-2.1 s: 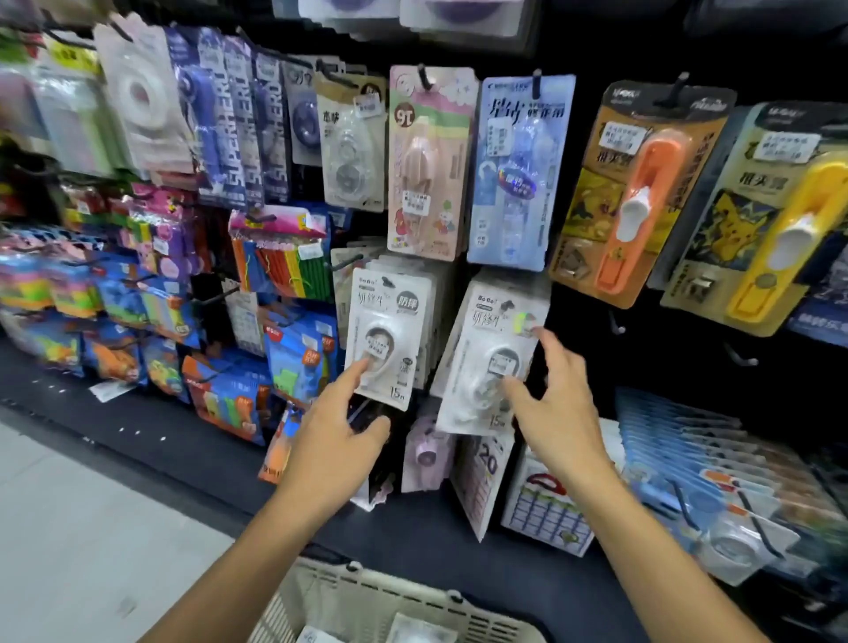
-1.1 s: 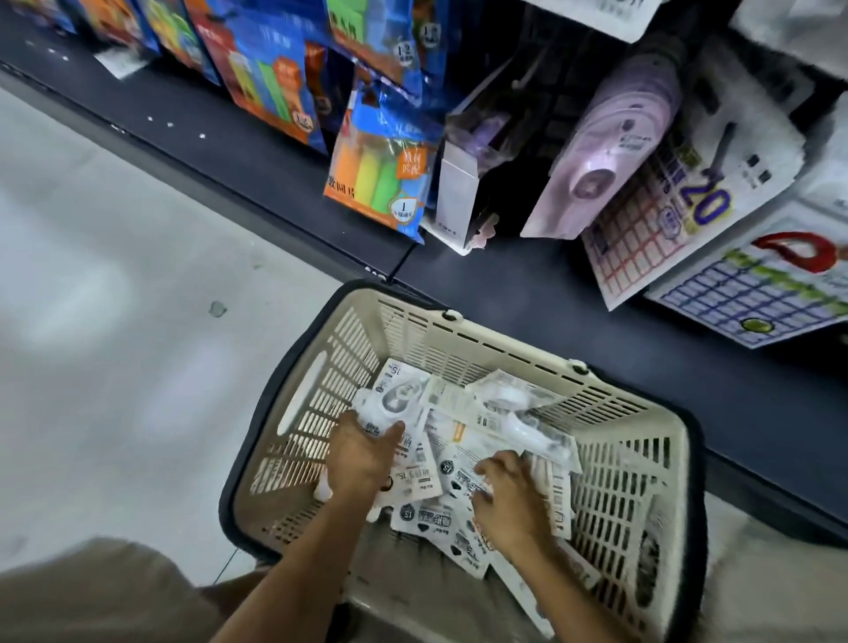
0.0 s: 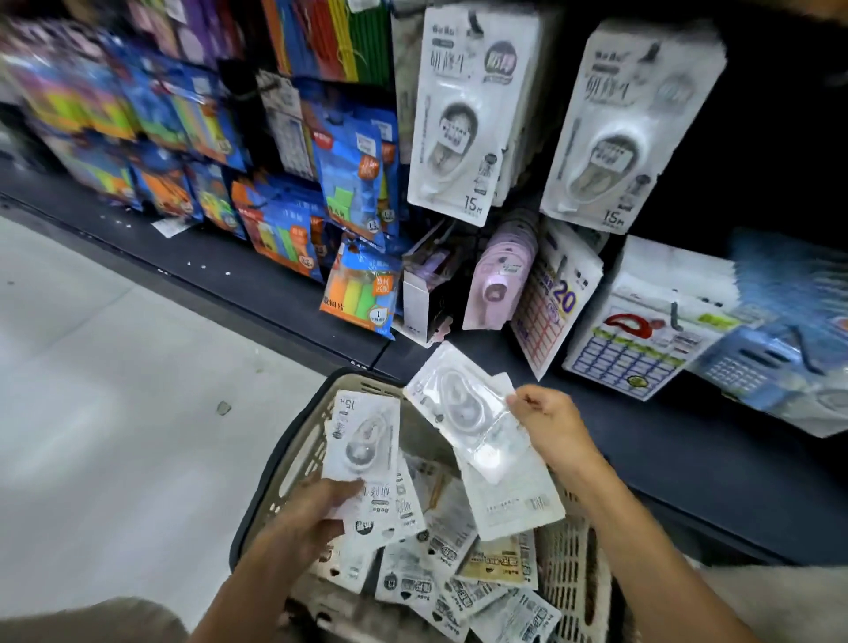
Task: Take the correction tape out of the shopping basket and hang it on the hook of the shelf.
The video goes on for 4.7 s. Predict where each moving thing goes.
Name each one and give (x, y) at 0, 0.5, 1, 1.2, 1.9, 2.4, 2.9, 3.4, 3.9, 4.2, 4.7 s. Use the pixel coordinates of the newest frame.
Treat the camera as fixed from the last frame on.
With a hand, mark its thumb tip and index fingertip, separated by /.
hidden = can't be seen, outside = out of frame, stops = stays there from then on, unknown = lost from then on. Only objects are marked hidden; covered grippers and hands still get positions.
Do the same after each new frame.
white correction tape pack: (510, 484) (574, 499) outside outside outside outside (655, 9) (636, 46) (605, 127) (613, 146) (632, 61)
white correction tape pack: (461, 404) (446, 339) (429, 215) (447, 179) (458, 139) (460, 168) (476, 157) (470, 169) (473, 170) (462, 173) (474, 176)
white correction tape pack: (362, 448) (351, 287) (317, 155) (324, 104) (342, 56) (341, 78) (356, 64) (347, 75) (349, 77) (340, 81) (480, 40)
white correction tape pack: (401, 510) (390, 413) (363, 291) (384, 260) (393, 227) (394, 242) (407, 232) (401, 245) (400, 241) (394, 246) (406, 248)
left hand: (368, 492)/(370, 469) (423, 319)/(438, 316) (399, 168)/(414, 184) (407, 137)/(434, 143) (416, 76)/(437, 85) (420, 92)/(437, 107) (446, 89)/(456, 90) (436, 106)/(444, 103) (438, 99)/(444, 96) (433, 97)/(428, 96) (452, 120)/(455, 113)
right hand: (506, 396)/(516, 422) (493, 310)/(499, 316) (691, 133)/(685, 176) (696, 151)/(712, 219) (746, 51)/(758, 53) (612, 91)/(636, 72) (609, 122)/(637, 76) (613, 163)/(645, 83) (607, 169)/(629, 136) (626, 146)/(638, 141) (685, 7)/outside

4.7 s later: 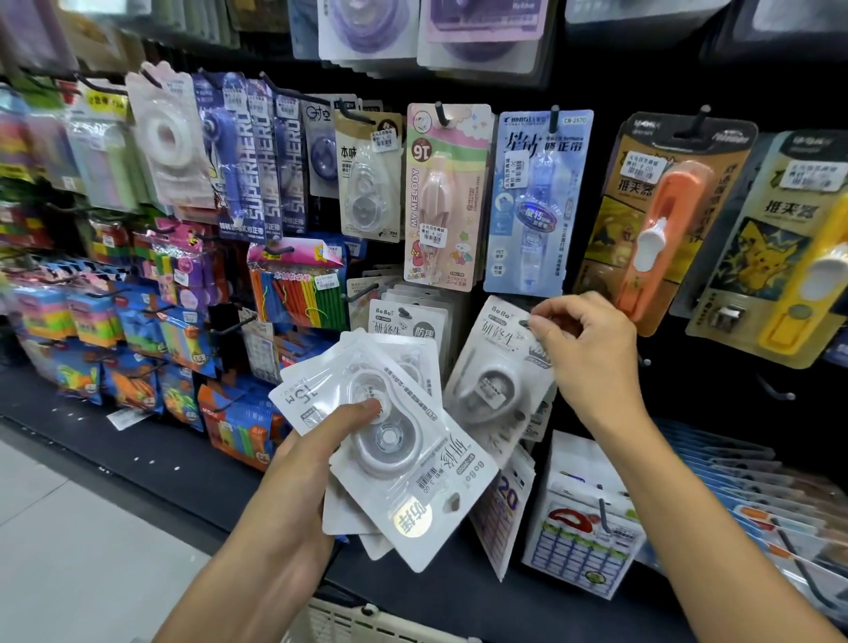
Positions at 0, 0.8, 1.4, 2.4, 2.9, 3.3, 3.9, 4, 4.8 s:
white correction tape pack: (497, 375) (502, 373) (543, 359) (543, 359) (543, 359) (543, 359) hidden hidden hidden
white correction tape pack: (398, 453) (417, 464) (444, 433) (470, 499) (545, 397) (512, 402) (527, 408) (509, 414) (527, 374)
white correction tape pack: (398, 361) (454, 387) (370, 448) (412, 419) (324, 412) (349, 422) (356, 422) (355, 422) (442, 503)
white correction tape pack: (344, 514) (354, 524) (337, 400) (352, 387) (249, 363) (276, 365) (284, 365) (283, 365) (317, 394)
left hand: (380, 414)/(385, 396) (429, 440)/(401, 404) (408, 431)/(395, 387) (426, 465)/(400, 390) (346, 410)/(316, 364) (368, 421)/(344, 372) (374, 423)/(351, 378) (375, 422)/(350, 378) (464, 548)/(436, 449)
right hand: (535, 317)/(533, 314) (536, 342)/(532, 337) (450, 394)/(440, 378) (509, 482)/(508, 427) (541, 439)/(541, 408) (522, 439)/(519, 409) (496, 464)/(484, 478) (496, 467)/(483, 487) (469, 517)/(465, 394)

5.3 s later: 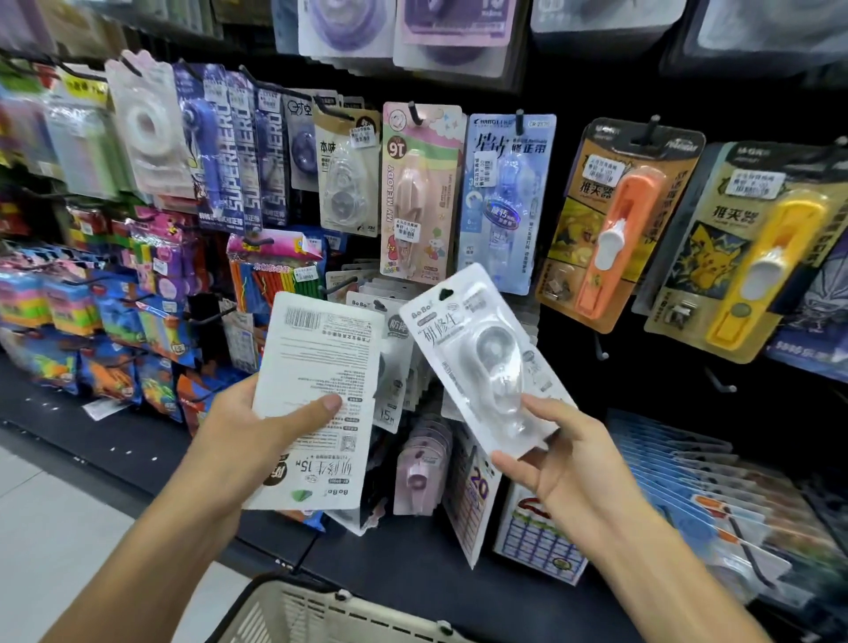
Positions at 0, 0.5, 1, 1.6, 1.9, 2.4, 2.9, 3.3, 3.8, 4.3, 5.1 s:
white correction tape pack: (486, 361) (494, 402) (486, 393) hidden hidden hidden hidden hidden hidden hidden hidden
white correction tape pack: (315, 402) (317, 401) (334, 404) (481, 389) (480, 402) (491, 368) (495, 362) stops
left hand: (340, 405)/(335, 383) (337, 402)/(334, 382) (345, 421)/(355, 386) (357, 424)/(367, 352) (363, 431)/(376, 371) (372, 449)/(388, 413) (338, 635)/(351, 584) outside outside outside outside
right hand: (510, 411)/(507, 391) (492, 446)/(468, 459) (436, 466)/(411, 502) (489, 429)/(489, 416) (489, 439)/(488, 428) (495, 401)/(494, 408) (466, 581)/(463, 593) outside outside outside outside

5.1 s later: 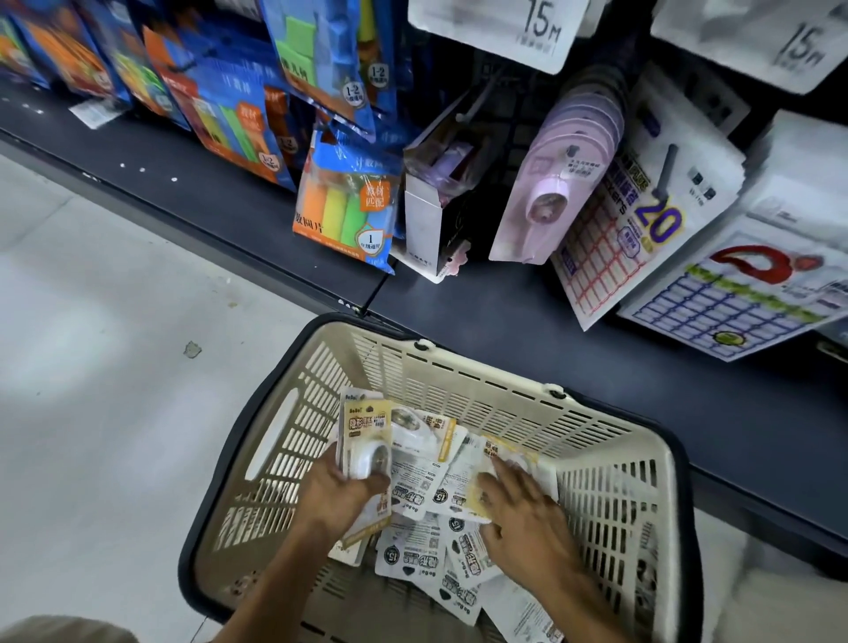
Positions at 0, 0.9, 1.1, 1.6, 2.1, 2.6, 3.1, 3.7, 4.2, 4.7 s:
yellow correction tape pack: hidden (563, 476) (591, 523) (609, 477) (604, 412) hidden hidden hidden hidden hidden
yellow correction tape pack: hidden (644, 465) (639, 484) hidden hidden hidden hidden hidden hidden hidden
yellow correction tape pack: (367, 464) (499, 365) (583, 354) (382, 361) (320, 291) hidden hidden hidden hidden hidden
white correction tape pack: (350, 404) (490, 294) (521, 294) (387, 218) (345, 147) hidden hidden hidden hidden hidden
left hand: (388, 475)/(368, 465) (544, 438)/(492, 346) (654, 531)/(571, 343) (592, 541)/(468, 337) (603, 379)/(503, 251) unknown
right hand: (483, 517)/(475, 468) (605, 389)/(587, 387) (657, 327)/(626, 375) (599, 310)/(564, 369) (640, 310)/(637, 242) unknown

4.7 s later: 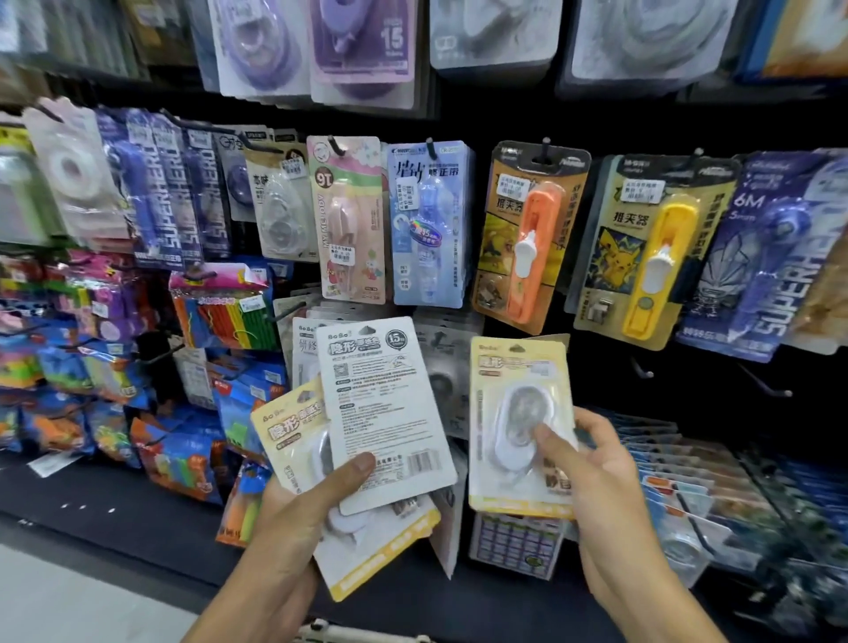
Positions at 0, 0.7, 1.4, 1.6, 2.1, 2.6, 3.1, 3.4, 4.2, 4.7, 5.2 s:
yellow correction tape pack: (521, 424) (517, 365) (517, 365) (517, 365) hidden hidden hidden hidden hidden hidden hidden
yellow correction tape pack: (384, 411) (430, 433) (530, 417) (547, 424) (528, 398) (528, 398) hidden hidden hidden hidden hidden
yellow correction tape pack: (325, 491) (356, 474) (353, 466) (344, 465) (347, 469) (451, 465) (531, 442) (530, 432) (537, 379) stops
white correction tape pack: hidden (361, 368) (378, 355) (377, 367) (379, 372) (377, 442) (358, 442) (363, 441) (439, 411) (449, 366) (449, 366)
left hand: (371, 470)/(362, 419) (416, 504)/(400, 451) (405, 487)/(367, 431) (390, 480)/(363, 434) (391, 483)/(358, 435) (417, 474)/(388, 418) (374, 458)/(361, 413) (382, 460)/(368, 416) (347, 442)/(333, 391) (329, 508)/(317, 454) outside
right hand: (534, 424)/(545, 408) (462, 468)/(486, 412) (541, 441)/(530, 425) (557, 444)/(548, 428) (525, 480)/(546, 478) (456, 483)/(479, 438) (535, 441)/(543, 414) (538, 431)/(540, 406) (445, 433)/(449, 379) (447, 486)/(448, 425) outside

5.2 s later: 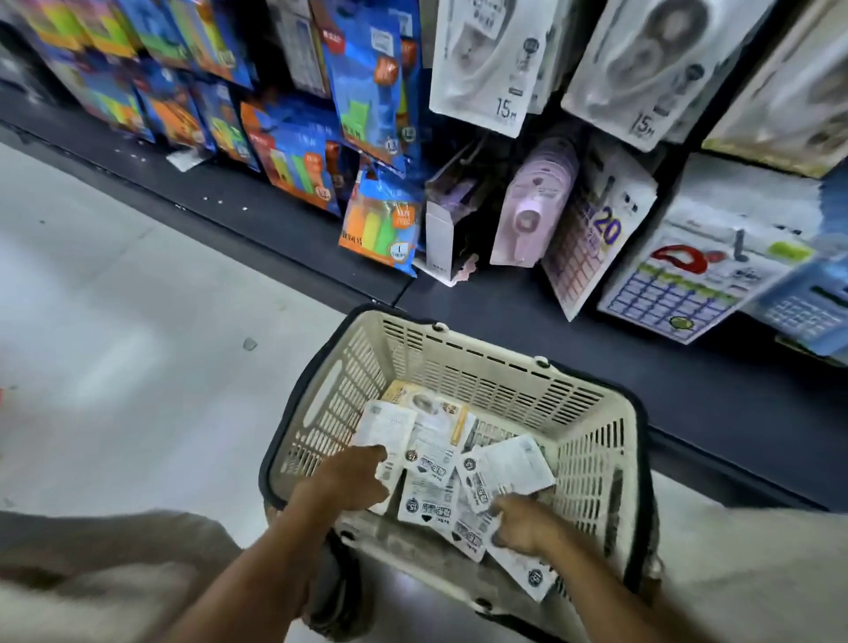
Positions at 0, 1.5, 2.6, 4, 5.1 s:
yellow correction tape pack: (506, 471) (480, 468) outside outside outside
yellow correction tape pack: (427, 408) (434, 405) outside hidden outside
white correction tape pack: (382, 444) (348, 420) (621, 82) hidden outside
left hand: (383, 484)/(384, 448) (355, 419)/(348, 414) (542, 84)/(552, 89) (792, 38)/outside (656, 32)/outside
right hand: (492, 526)/(487, 501) (470, 430)/(467, 418) (807, 46)/outside outside outside/(821, 106)

